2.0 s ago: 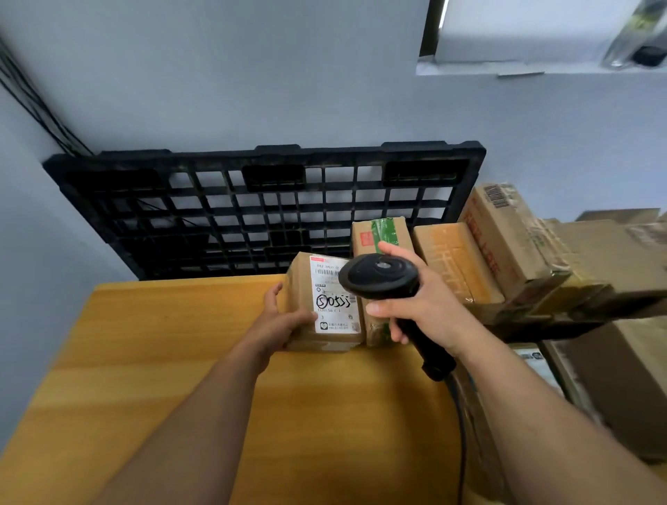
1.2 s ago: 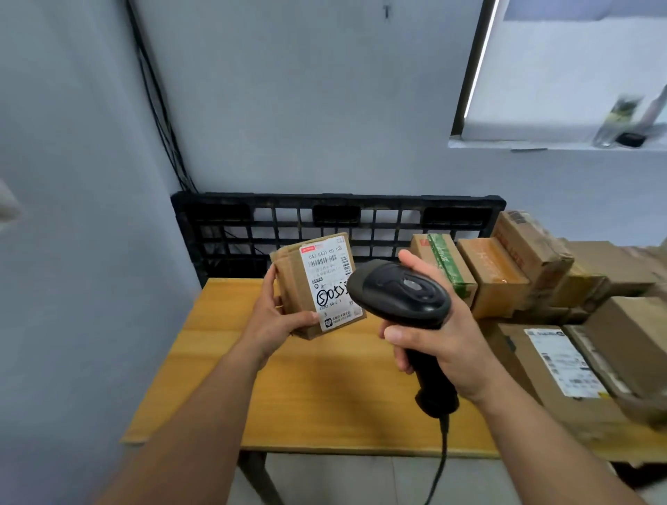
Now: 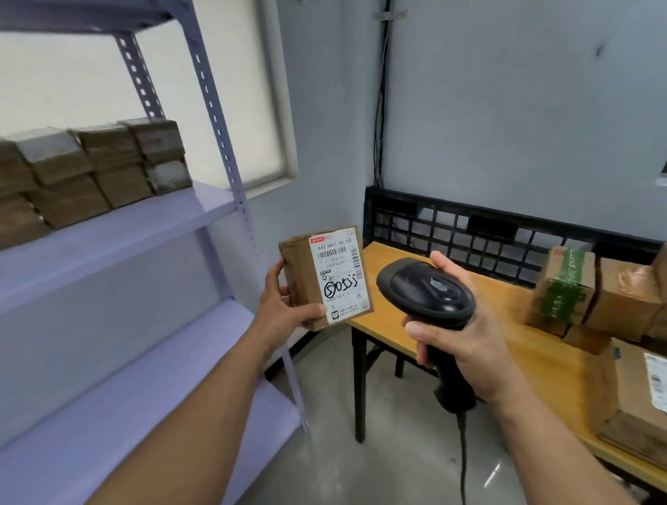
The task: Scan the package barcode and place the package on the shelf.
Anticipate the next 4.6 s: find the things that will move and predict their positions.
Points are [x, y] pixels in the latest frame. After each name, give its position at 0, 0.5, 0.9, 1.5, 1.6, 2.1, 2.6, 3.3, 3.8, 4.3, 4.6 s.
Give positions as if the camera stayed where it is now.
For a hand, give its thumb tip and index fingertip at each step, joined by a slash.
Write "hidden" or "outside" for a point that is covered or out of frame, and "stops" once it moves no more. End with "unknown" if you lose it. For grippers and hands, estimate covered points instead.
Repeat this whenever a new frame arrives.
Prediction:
black handheld barcode scanner: [435, 312] [268, 306] outside outside outside outside outside outside outside [353, 426] [533, 435]
cardboard box with label marked 0555: [326, 278] [196, 251] outside outside outside outside outside outside outside hidden hidden
left hand: [327, 312]/[288, 259] [157, 298]/[110, 255] outside outside outside outside outside outside outside [275, 387]/[246, 349] [428, 379]/[399, 332]
right hand: [402, 335]/[428, 253] [233, 343]/[259, 239] outside outside outside outside outside outside outside [317, 459]/[342, 352] [490, 464]/[526, 355]

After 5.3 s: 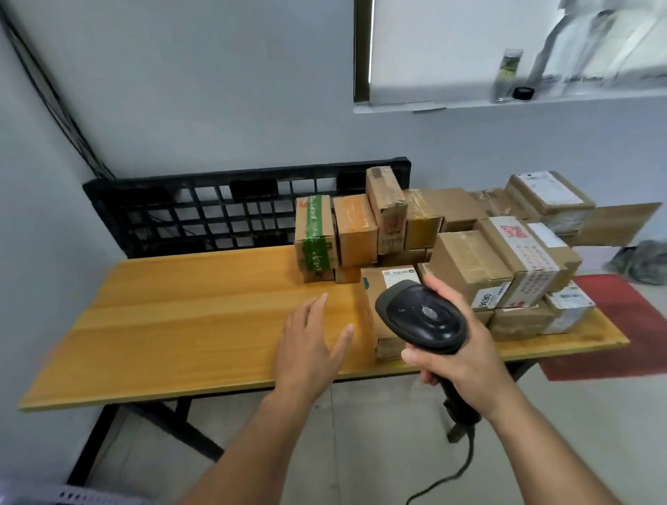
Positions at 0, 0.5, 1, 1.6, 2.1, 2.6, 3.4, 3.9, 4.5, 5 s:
black handheld barcode scanner: [429, 333] [480, 330] [473, 350] [459, 349] [441, 343] [388, 386] outside outside hidden hidden
cardboard box with white label and blue tape patch: [381, 302] [381, 302] [389, 316] [399, 304] [363, 305] [232, 335] outside hidden hidden hidden
left hand: [349, 319]/[321, 285] [389, 317]/[362, 296] [413, 365]/[356, 327] [409, 335]/[375, 311] [370, 348]/[324, 298] [229, 398]/[169, 344] outside unknown
right hand: [402, 362]/[421, 277] [458, 354]/[464, 285] [455, 372]/[455, 308] [443, 371]/[444, 311] [428, 368]/[421, 296] [365, 438]/[355, 305] outside/[297, 420] unknown

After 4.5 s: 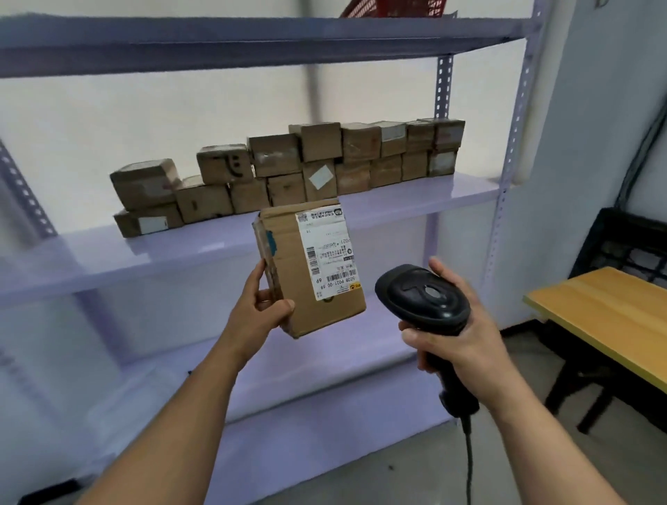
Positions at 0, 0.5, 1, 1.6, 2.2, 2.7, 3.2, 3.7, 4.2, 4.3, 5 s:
black handheld barcode scanner: [430, 319] [309, 268] [215, 244] [155, 234] [156, 238] [214, 272] [411, 334] outside outside outside outside
cardboard box with white label and blue tape patch: [311, 267] [176, 241] [55, 192] [63, 217] [81, 212] [58, 210] hidden hidden hidden hidden hidden
left hand: [293, 299]/[267, 255] [167, 273]/[134, 239] [35, 215]/[16, 197] [65, 215]/[48, 203] [82, 211]/[76, 197] [164, 253]/[155, 230] [371, 320]/[360, 289] [574, 370]/[555, 326] outside outside outside
right hand: [401, 342]/[427, 262] [290, 290]/[299, 218] [197, 261]/[203, 198] [143, 251]/[149, 197] [149, 254]/[150, 202] [200, 288]/[214, 232] [381, 348]/[418, 281] [613, 418]/outside outside outside outside

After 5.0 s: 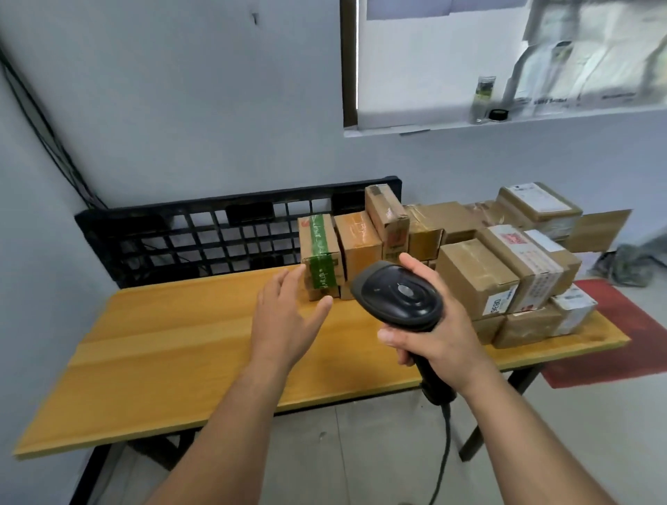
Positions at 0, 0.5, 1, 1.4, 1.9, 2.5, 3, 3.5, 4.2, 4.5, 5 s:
black handheld barcode scanner: [406, 313] [417, 249] [398, 256] [385, 260] [301, 284] [195, 423] outside hidden hidden hidden hidden
cardboard box with green tape: [320, 252] [320, 252] [311, 251] [291, 255] [179, 264] [57, 322] outside hidden hidden hidden hidden
left hand: [326, 295]/[301, 262] [342, 237]/[323, 228] [328, 251]/[298, 244] [299, 272]/[269, 255] [197, 311]/[133, 278] [66, 397]/outside outside unknown
right hand: [381, 341]/[398, 257] [401, 271]/[404, 216] [384, 276]/[385, 227] [368, 282]/[372, 226] [282, 318]/[279, 232] [151, 501]/[167, 337] outside/[111, 423] unknown

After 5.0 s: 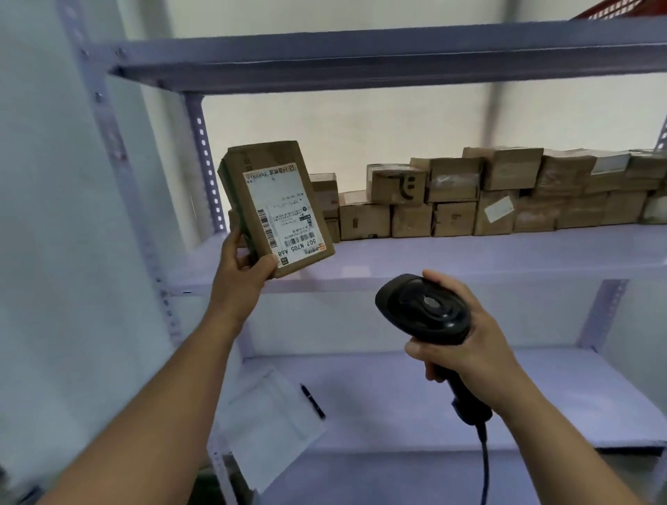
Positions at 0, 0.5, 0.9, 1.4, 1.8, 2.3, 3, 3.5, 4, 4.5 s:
black handheld barcode scanner: [432, 327] [359, 253] [332, 239] [328, 238] [359, 246] [501, 329] outside outside hidden hidden
cardboard box with green tape: [276, 208] [245, 158] [255, 178] [262, 183] [269, 185] [269, 185] hidden hidden hidden hidden
left hand: [276, 256]/[251, 224] [229, 171]/[230, 167] [231, 162]/[239, 168] [259, 181]/[249, 164] [271, 186]/[251, 163] [428, 301]/[414, 270] outside outside unknown
right hand: [406, 351]/[418, 275] [342, 272]/[352, 214] [317, 257]/[328, 206] [315, 254]/[326, 205] [342, 263]/[356, 209] [471, 346]/[501, 281] outside outside unknown

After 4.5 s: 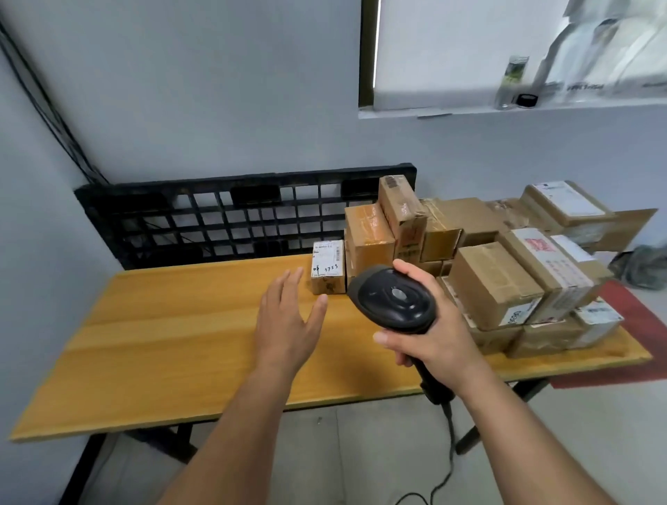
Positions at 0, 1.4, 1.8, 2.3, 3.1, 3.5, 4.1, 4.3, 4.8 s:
black handheld barcode scanner: [402, 315] [380, 251] [378, 251] [392, 257] [369, 312] [140, 468] hidden hidden hidden
small cardboard box with label marked 3753: [328, 267] [328, 259] [318, 262] [309, 247] [246, 289] outside hidden hidden hidden
left hand: [322, 294]/[298, 263] [320, 257]/[314, 255] [318, 281]/[293, 249] [318, 273]/[277, 234] [261, 325]/[195, 275] [3, 475]/outside unknown
right hand: [375, 340]/[392, 262] [363, 269]/[375, 222] [360, 267]/[371, 218] [374, 276]/[375, 216] [353, 349]/[341, 254] outside/[92, 381] unknown

